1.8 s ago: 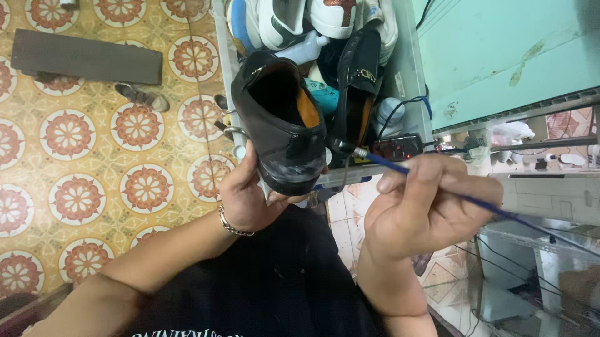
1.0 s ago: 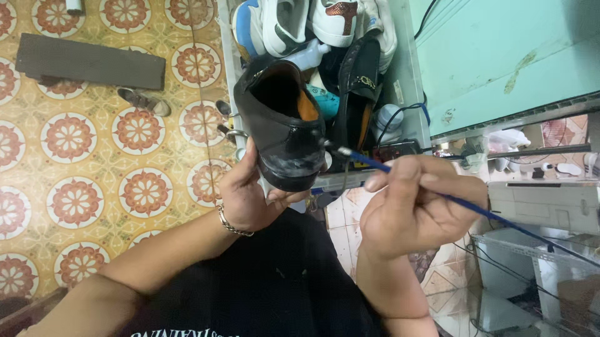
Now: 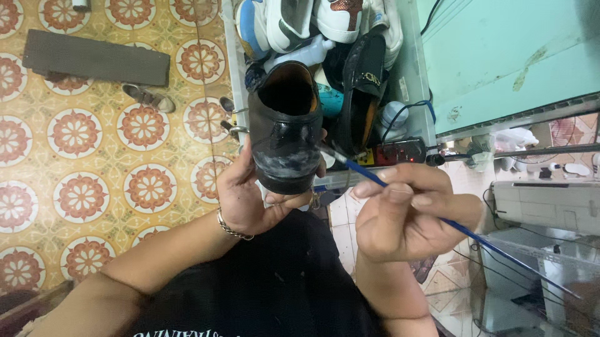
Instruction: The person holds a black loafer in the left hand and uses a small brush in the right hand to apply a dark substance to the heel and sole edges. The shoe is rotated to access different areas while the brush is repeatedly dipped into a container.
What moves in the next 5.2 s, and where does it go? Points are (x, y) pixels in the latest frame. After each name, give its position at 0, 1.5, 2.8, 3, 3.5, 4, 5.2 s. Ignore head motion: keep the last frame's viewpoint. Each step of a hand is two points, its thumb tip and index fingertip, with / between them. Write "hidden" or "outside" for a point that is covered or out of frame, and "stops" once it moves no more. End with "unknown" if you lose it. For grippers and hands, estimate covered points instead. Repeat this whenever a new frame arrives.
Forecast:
black leather loafer: (285, 124) (286, 123) (286, 118) (284, 118) (283, 117) (279, 115) (266, 107)
blue-handled paintbrush: (445, 220) (443, 225) (454, 240) (442, 239) (424, 236) (425, 237) (404, 223)
crumpled white tissue: (264, 193) (264, 190) (267, 184) (266, 183) (268, 183) (268, 181) (270, 174)
left hand: (248, 137)/(319, 135) (251, 135)/(314, 147) (254, 135)/(298, 147) (254, 135)/(292, 158) (256, 137)/(317, 148) (253, 139)/(292, 159) (258, 136)/(291, 162)
right hand: (403, 180)/(427, 200) (405, 184)/(425, 207) (414, 198)/(434, 217) (395, 195)/(421, 215) (400, 201)/(419, 219) (413, 207)/(431, 229) (398, 198)/(412, 217)

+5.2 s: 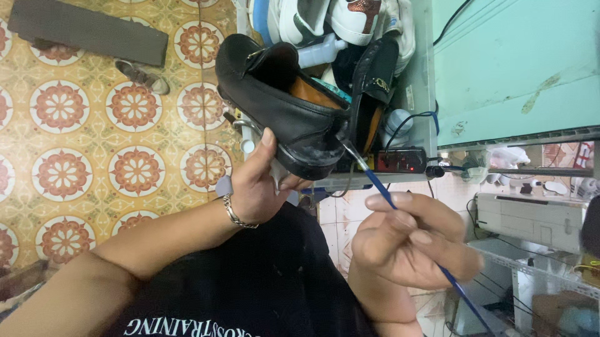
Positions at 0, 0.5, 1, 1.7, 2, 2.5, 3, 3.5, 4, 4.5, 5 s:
black leather loafer: (281, 105) (272, 102) (264, 99) (255, 100) (254, 101) (253, 98) (258, 96) (262, 96) (268, 99) (274, 99) (257, 84)
blue-handled paintbrush: (420, 239) (409, 244) (399, 241) (437, 242) (428, 242) (428, 237) (413, 237) (445, 233) (436, 237) (447, 228) (475, 225)
crumpled white tissue: (278, 174) (279, 173) (280, 173) (284, 174) (283, 173) (284, 169) (282, 168) (283, 169) (279, 167) (278, 167) (258, 148)
left hand: (270, 134)/(301, 163) (271, 134)/(299, 137) (276, 140)/(297, 133) (280, 146)/(287, 122) (278, 147)/(286, 127) (278, 143)/(285, 121) (279, 139)/(291, 129) (280, 138)/(296, 125) (273, 132)/(295, 141) (272, 130)/(297, 154) (238, 100)/(285, 133)
right hand: (416, 214)/(428, 233) (400, 214)/(416, 237) (386, 208)/(402, 231) (418, 191)/(436, 222) (409, 191)/(426, 220) (415, 187)/(429, 218) (388, 196)/(415, 224) (422, 179)/(440, 206) (421, 197)/(437, 219) (422, 172)/(438, 203) (479, 195)/(481, 217)

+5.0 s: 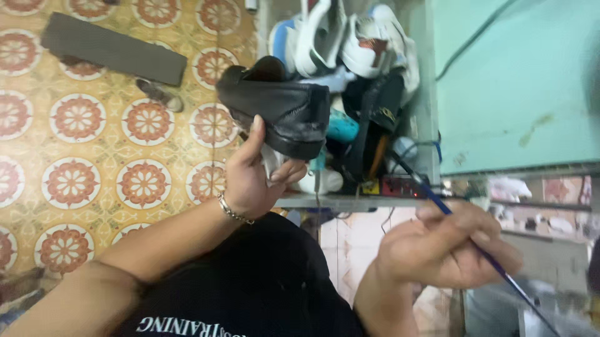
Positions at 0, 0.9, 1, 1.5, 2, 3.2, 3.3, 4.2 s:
black leather loafer: (277, 106) (274, 110) (293, 115) (343, 135) (337, 134) (315, 124) (304, 124) (275, 123)
blue-handled paintbrush: (473, 243) (527, 285) (536, 283) (499, 236) (488, 214) (467, 257) (452, 252) (438, 214)
crumpled white tissue: (273, 163) (262, 168) (276, 176) (318, 188) (313, 186) (322, 179) (317, 182) (315, 181)
left hand: (259, 119)/(298, 151) (247, 130)/(293, 135) (263, 130)/(317, 147) (318, 140)/(363, 157) (312, 141)/(356, 152) (317, 142)/(330, 169) (311, 147)/(323, 148) (310, 157)/(310, 141)
right hand: (477, 215)/(479, 236) (512, 245)/(546, 272) (513, 241)/(542, 262) (469, 202)/(483, 205) (457, 190)/(463, 189) (430, 213)/(441, 233) (420, 211)/(435, 232) (435, 222)/(431, 232)

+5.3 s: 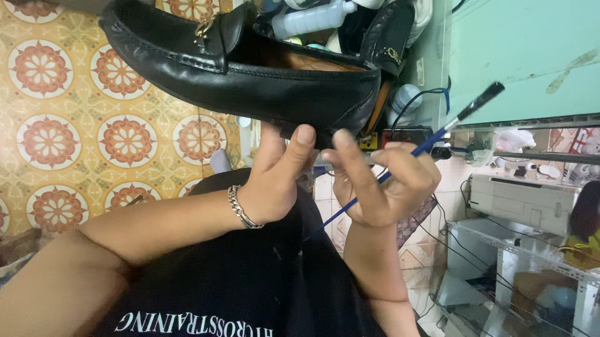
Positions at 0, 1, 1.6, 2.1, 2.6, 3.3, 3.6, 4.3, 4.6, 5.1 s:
black leather loafer: (248, 75) (240, 82) (238, 82) (245, 83) (244, 74) (249, 75) (249, 73) (244, 75) stops
blue-handled paintbrush: (405, 159) (415, 164) (429, 167) (430, 175) (479, 199) (465, 198) (458, 206) (456, 205) (458, 205) (458, 200)
left hand: (305, 131)/(301, 92) (302, 143)/(303, 100) (300, 146)/(297, 103) (303, 142)/(303, 122) (287, 115)/(287, 98) (302, 117)/(298, 104) (303, 119)/(299, 99) (302, 122)/(298, 108) (302, 122)/(297, 111) (303, 123)/(299, 115)
right hand: (328, 151)/(344, 136) (320, 160)/(345, 141) (323, 163)/(351, 144) (318, 165)/(356, 149) (471, 189)/(491, 198) (429, 169)/(446, 178) (406, 159)/(426, 173) (404, 159)/(421, 170) (410, 156)/(423, 169) (403, 154)/(423, 170)

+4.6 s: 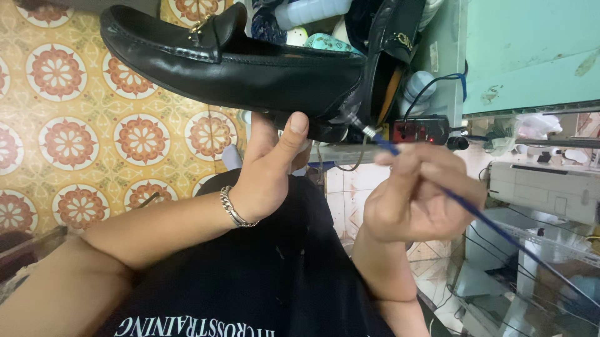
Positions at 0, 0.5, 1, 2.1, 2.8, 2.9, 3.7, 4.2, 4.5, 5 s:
black leather loafer: (239, 73) (239, 73) (238, 68) (239, 65) (239, 65) (237, 65) (241, 64) stops
blue-handled paintbrush: (469, 206) (469, 200) (453, 225) (446, 219) (446, 221) (456, 217) (460, 213) (473, 216) (478, 219) (461, 220)
crumpled white tissue: (304, 146) (304, 148) (305, 142) (305, 140) (298, 141) (296, 140) (299, 140) (298, 139) (294, 141) (285, 142)
left hand: (301, 118)/(296, 107) (302, 120)/(299, 111) (302, 113)/(298, 100) (301, 109)/(295, 108) (292, 108)/(284, 117) (288, 108)/(286, 108) (291, 110)/(292, 99) (291, 111)/(292, 100) (283, 108)/(278, 120) (271, 105)/(277, 112)
right hand: (415, 152)/(430, 167) (409, 150)/(430, 168) (401, 166)/(421, 181) (394, 159)/(413, 177) (394, 160)/(412, 178) (412, 155)/(426, 172) (397, 152)/(415, 168) (404, 153)/(428, 168) (416, 158)/(434, 172) (394, 160)/(417, 178)

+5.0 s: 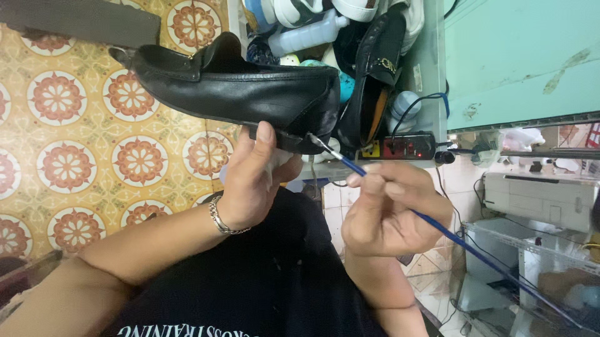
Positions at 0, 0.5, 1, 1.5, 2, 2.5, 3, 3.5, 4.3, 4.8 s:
black leather loafer: (240, 94) (238, 89) (239, 88) (244, 86) (244, 86) (247, 90) (243, 92) (242, 92) (227, 94) (219, 93)
blue-handled paintbrush: (441, 228) (433, 217) (442, 218) (428, 227) (421, 230) (423, 228) (431, 225) (441, 236) (404, 245) (422, 232)
crumpled white tissue: (279, 161) (265, 161) (263, 161) (263, 160) (259, 159) (258, 163) (256, 166) (257, 167) (262, 167) (265, 163)
left hand: (266, 128)/(272, 133) (250, 119)/(276, 143) (246, 116)/(280, 146) (247, 115)/(290, 134) (239, 115)/(290, 116) (239, 117)/(292, 122) (236, 119)/(292, 123) (235, 121)/(287, 122) (243, 131)/(272, 146) (251, 132)/(268, 124)
right hand: (379, 176)/(400, 192) (378, 177)/(401, 191) (381, 173)/(401, 189) (359, 177)/(381, 197) (356, 181)/(380, 201) (361, 175)/(379, 194) (377, 172)/(394, 194) (382, 178)/(399, 198) (345, 195)/(364, 215) (371, 176)/(385, 199)

